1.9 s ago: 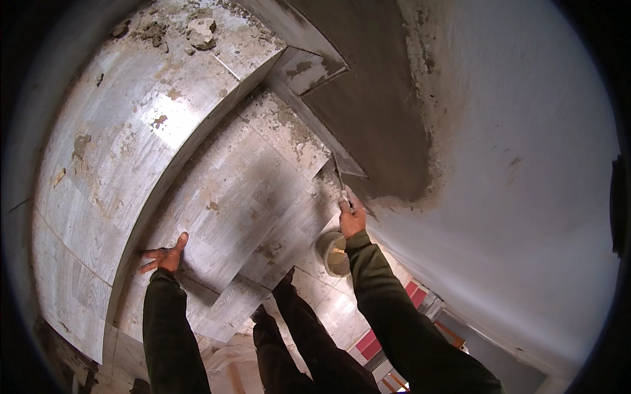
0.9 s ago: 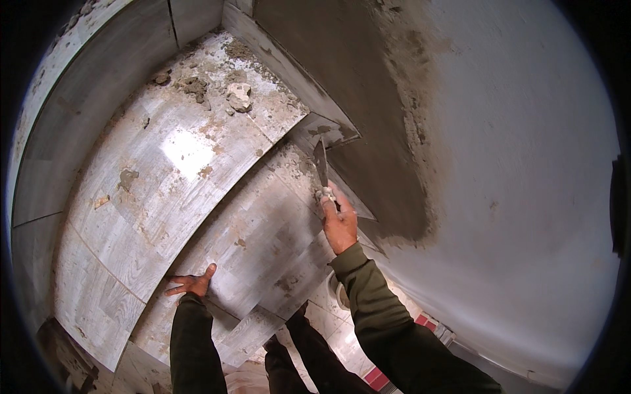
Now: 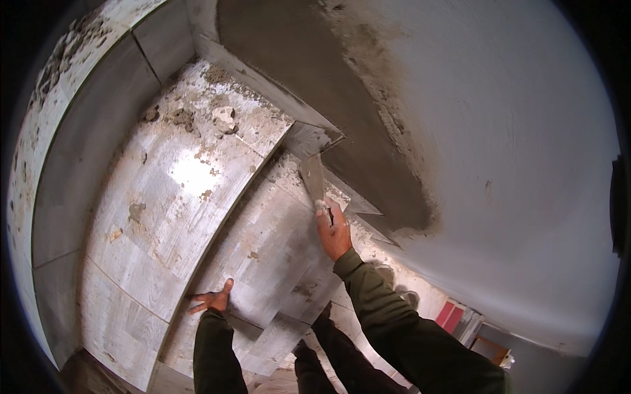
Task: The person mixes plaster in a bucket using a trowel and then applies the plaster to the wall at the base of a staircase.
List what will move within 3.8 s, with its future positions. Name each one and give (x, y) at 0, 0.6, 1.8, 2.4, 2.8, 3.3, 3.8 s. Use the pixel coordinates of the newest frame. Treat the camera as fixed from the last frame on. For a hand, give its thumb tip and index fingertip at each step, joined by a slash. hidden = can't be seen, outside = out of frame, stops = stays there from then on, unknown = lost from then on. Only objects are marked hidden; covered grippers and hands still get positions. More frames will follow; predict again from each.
metal pointing trowel: (315, 187) (368, 254) (378, 252) (369, 240) (356, 229) (355, 226) (388, 254)
right hand: (320, 210)/(325, 195) (370, 275)/(373, 262) (379, 268)/(382, 256) (366, 246)/(370, 240) (360, 241)/(363, 235) (358, 238)/(362, 236) (386, 259)/(388, 250)

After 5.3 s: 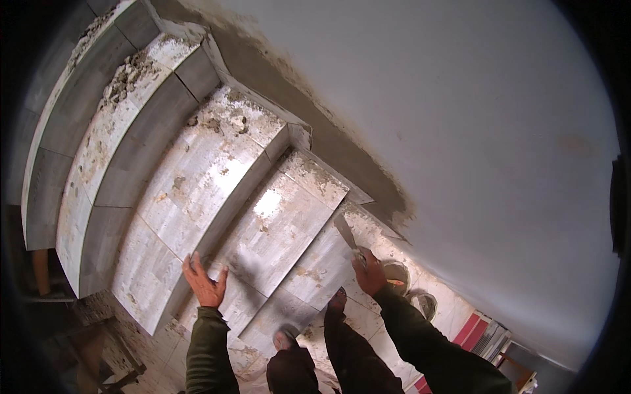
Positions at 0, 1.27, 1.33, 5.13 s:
metal pointing trowel: (348, 236) (310, 176) (311, 168) (305, 157)
right hand: (356, 260)/(361, 248) (310, 193)/(318, 186) (307, 181)/(315, 180) (298, 169)/(308, 177)

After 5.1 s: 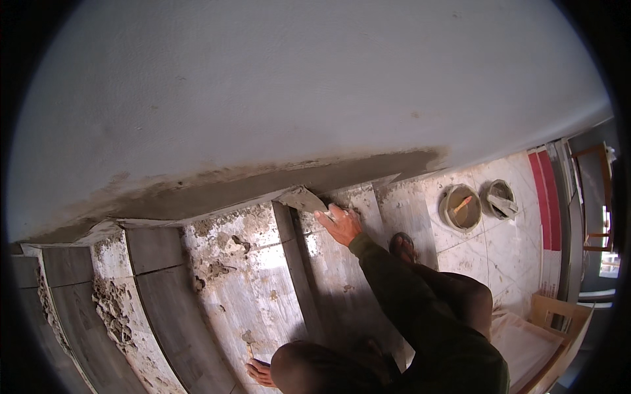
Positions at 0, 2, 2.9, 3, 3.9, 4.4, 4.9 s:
metal pointing trowel: (308, 202) (312, 201) (313, 200) (313, 200) (317, 210) (300, 197) (293, 196)
right hand: (315, 219)/(327, 214) (325, 213)/(337, 204) (328, 214)/(341, 198) (329, 212)/(343, 198) (338, 227)/(346, 207) (328, 212)/(336, 199) (322, 213)/(330, 196)

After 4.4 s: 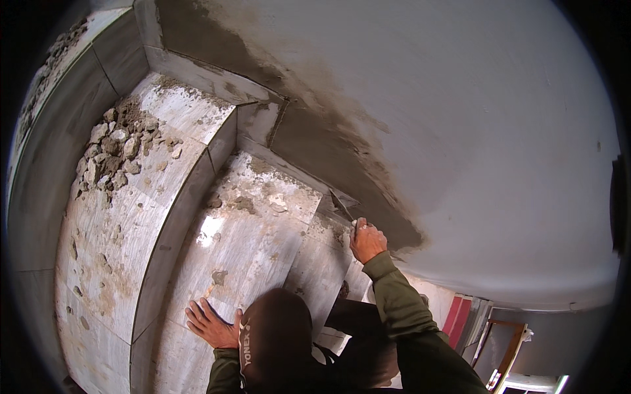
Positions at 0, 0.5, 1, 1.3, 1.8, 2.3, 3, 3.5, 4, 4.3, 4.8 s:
metal pointing trowel: (343, 209) (341, 205) (341, 205) (338, 203) (333, 198) (326, 205) (323, 205) (314, 198) (305, 188) (301, 184) (321, 215)
right hand: (354, 230)/(363, 227) (353, 229)/(363, 223) (349, 226)/(360, 223) (347, 221)/(357, 219) (344, 219)/(354, 216) (337, 212)/(345, 208) (330, 210)/(339, 206) (323, 206)/(333, 202) (316, 199)/(323, 198) (314, 199)/(320, 197) (323, 241)/(331, 221)

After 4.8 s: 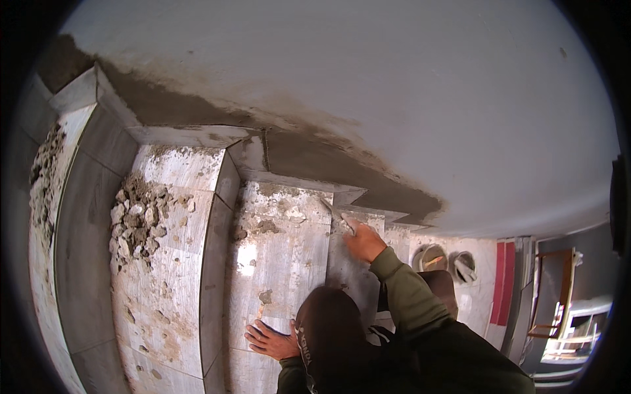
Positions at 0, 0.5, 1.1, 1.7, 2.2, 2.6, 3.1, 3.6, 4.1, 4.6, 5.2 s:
metal pointing trowel: (335, 214) (342, 202) (332, 198) (322, 197) (311, 199) (302, 194) (286, 193) (269, 193) (258, 181) (262, 167) (264, 166)
right hand: (345, 235)/(346, 216) (350, 222)/(351, 208) (344, 218)/(344, 202) (336, 215)/(335, 199) (324, 213)/(324, 196) (315, 211)/(315, 194) (300, 208)/(302, 192) (278, 205)/(283, 191) (275, 199)/(276, 181) (280, 199)/(278, 180) (282, 203)/(278, 181)

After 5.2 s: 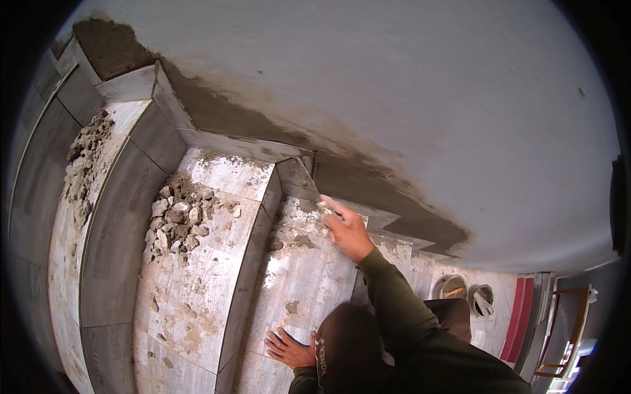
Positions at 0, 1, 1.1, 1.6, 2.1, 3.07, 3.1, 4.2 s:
metal pointing trowel: (312, 183) (306, 215) (306, 214) (322, 207) (328, 160) (292, 144) (294, 145) (261, 158)
right hand: (325, 220)/(322, 199) (313, 235)/(319, 227) (314, 234)/(320, 225) (331, 230)/(335, 219) (362, 177)/(348, 152) (316, 133)/(293, 132) (317, 134)/(294, 132) (260, 144)/(259, 139)

